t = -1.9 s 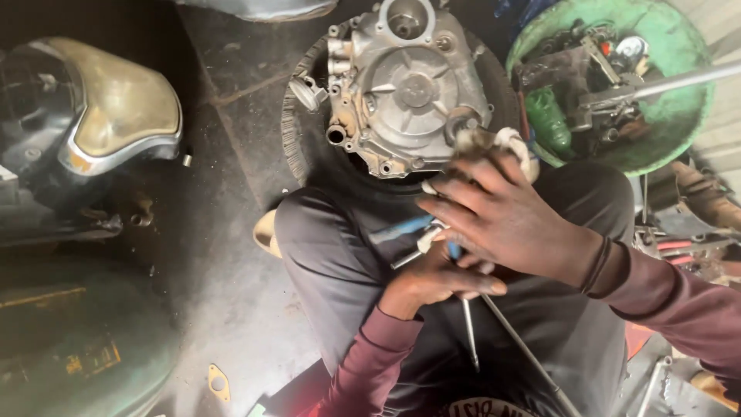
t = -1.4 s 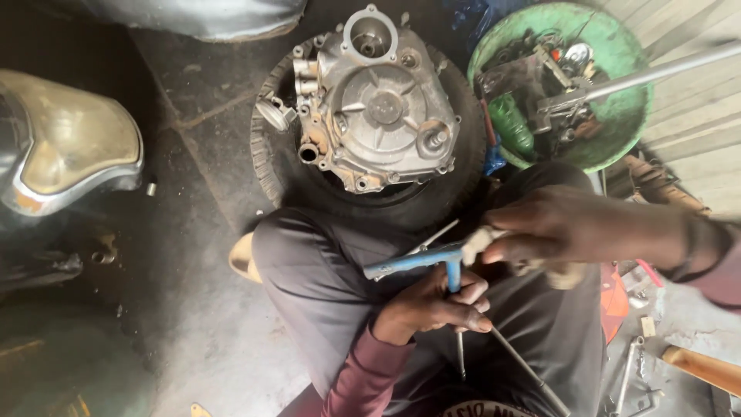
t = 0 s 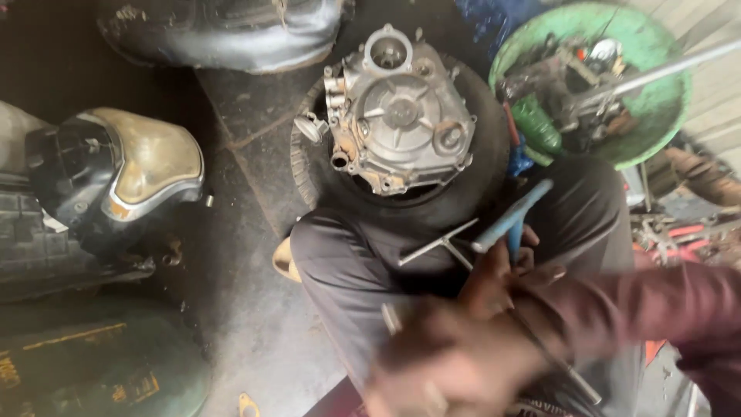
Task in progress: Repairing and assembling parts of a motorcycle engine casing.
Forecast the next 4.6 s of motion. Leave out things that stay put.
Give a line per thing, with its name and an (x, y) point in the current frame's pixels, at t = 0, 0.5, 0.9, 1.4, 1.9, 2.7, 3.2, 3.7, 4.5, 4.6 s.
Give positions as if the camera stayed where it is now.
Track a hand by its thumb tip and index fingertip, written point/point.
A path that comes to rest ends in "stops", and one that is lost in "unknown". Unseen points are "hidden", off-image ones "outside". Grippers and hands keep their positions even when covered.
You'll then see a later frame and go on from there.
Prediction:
blue T-handle socket wrench: (513, 246) (533, 283) (550, 227) (517, 165) (507, 159) (490, 187) (510, 196) (490, 167) (516, 167) (524, 188)
dirty beige rag: (449, 235) (495, 256) stops
left hand: (535, 276)/(521, 247) (519, 306)/(540, 267) (521, 238)/(483, 179) (469, 206)/(471, 181) (462, 197)/(463, 175) (490, 192)/(491, 165) (499, 213)/(505, 179) (543, 145)/(527, 127) (566, 155)/(547, 106) (579, 157)/(557, 115)
right hand: (399, 358)/(383, 316) (562, 318)/(587, 237) (645, 248)/(618, 179) (606, 182)/(589, 112) (588, 173)/(574, 109) (576, 197)/(516, 134) (607, 184)/(563, 182) (610, 179)/(515, 162) (637, 197)/(569, 171) (589, 255)/(552, 167)

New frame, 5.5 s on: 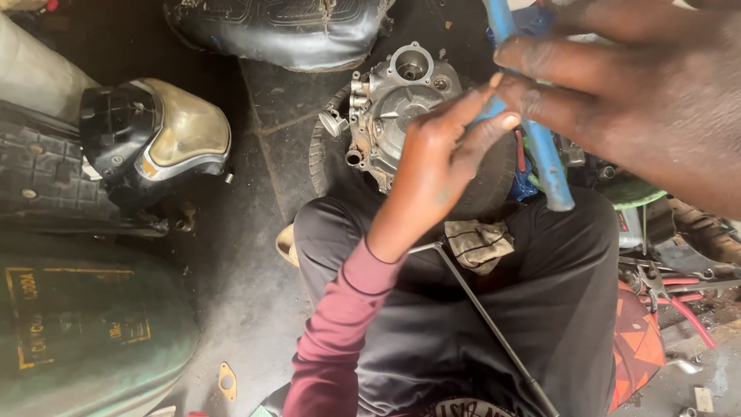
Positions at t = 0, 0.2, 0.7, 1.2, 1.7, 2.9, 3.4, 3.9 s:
blue T-handle socket wrench: (492, 110) (476, 112) (478, 118) (527, 124) (543, 129) (546, 105) (580, 123) (578, 124)
left hand: (510, 124)/(504, 102) (495, 124)/(495, 82) (497, 139)/(496, 105) (516, 155)/(518, 124) (537, 159)/(534, 131) (566, 138)/(571, 105) (638, 128)/(624, 84) (611, 144)/(612, 112)
right hand: (533, 106)/(532, 59) (512, 127)/(559, 76) (535, 120)/(513, 82) (556, 108)/(542, 66) (602, 134)/(567, 92) (594, 152)/(554, 99) unknown

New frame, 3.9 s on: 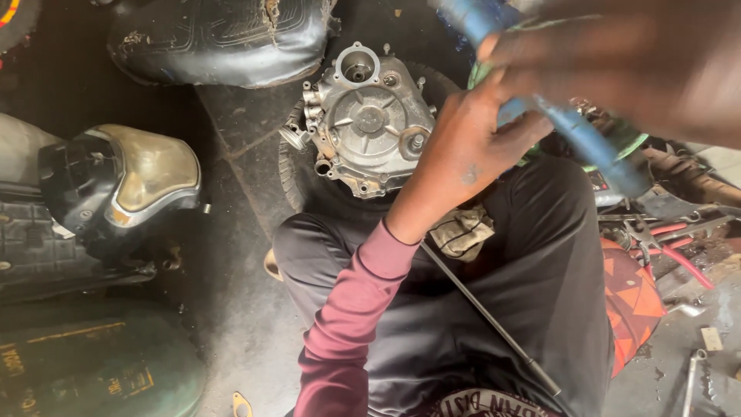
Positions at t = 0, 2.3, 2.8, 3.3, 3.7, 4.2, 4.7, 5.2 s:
blue T-handle socket wrench: (515, 109) (353, 14) (346, 27) (330, 40) (316, 41) (316, 60) (309, 40) (301, 45)
left hand: (552, 125)/(547, 92) (343, 70)/(340, 54) (328, 83)/(322, 69) (329, 92)/(322, 81) (327, 101)/(325, 91) (343, 67)/(341, 39) (338, 22)/(322, 20) (344, 24)/(332, 9)

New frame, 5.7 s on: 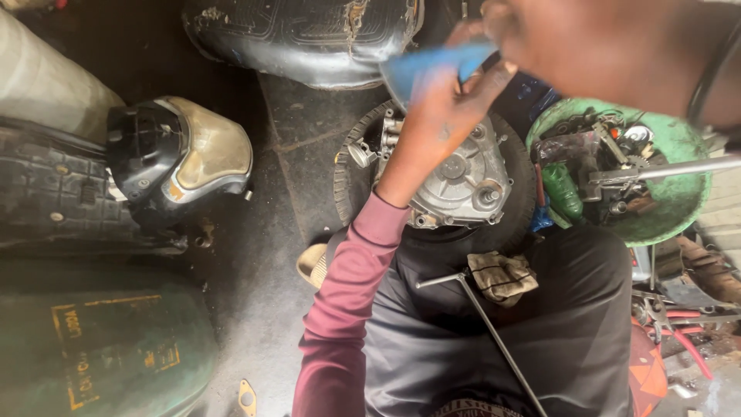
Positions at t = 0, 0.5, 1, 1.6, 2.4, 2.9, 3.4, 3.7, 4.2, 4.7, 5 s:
blue T-handle socket wrench: (465, 67) (485, 80) (453, 108) (510, 104) (545, 50) (555, 17) (562, 3) (545, 24) (539, 29) (586, 39) (578, 30)
left hand: (507, 63)/(490, 29) (516, 84)/(511, 52) (497, 100)/(494, 61) (466, 145)/(472, 116) (514, 92)/(513, 81) (585, 30)/(566, 13) (562, 20)/outside (558, 18)/outside (576, 17)/outside (622, 32)/outside (606, 31)/outside
right hand: (509, 41)/(502, 21) (521, 69)/(486, 58) (559, 51)/(450, 64) (542, 58)/(565, 57) (640, 34)/(619, 2) unknown

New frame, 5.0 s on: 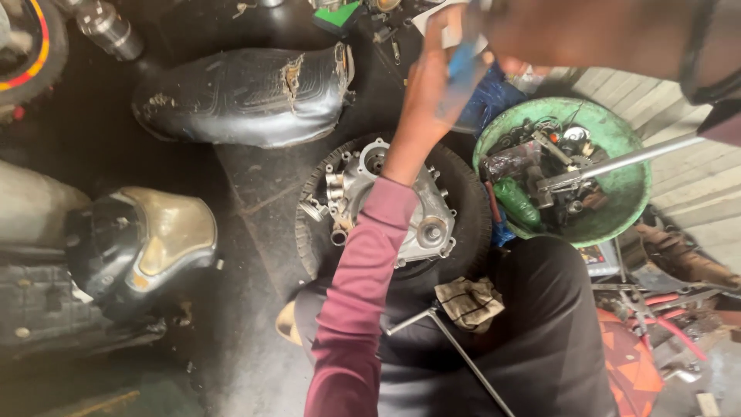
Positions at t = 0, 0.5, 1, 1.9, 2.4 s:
blue T-handle socket wrench: (462, 60) (460, 53) (488, 85) (468, 117) (515, 103)
left hand: (488, 56)/(456, 12) (460, 99)/(450, 77) (452, 157)/(457, 148) (454, 157)/(450, 137) (536, 102)/(526, 63)
right hand: (523, 39)/(508, 19) (493, 41)/(491, 43) (516, 67)/(525, 39) (547, 86)/(497, 62) (531, 116)/(510, 92)

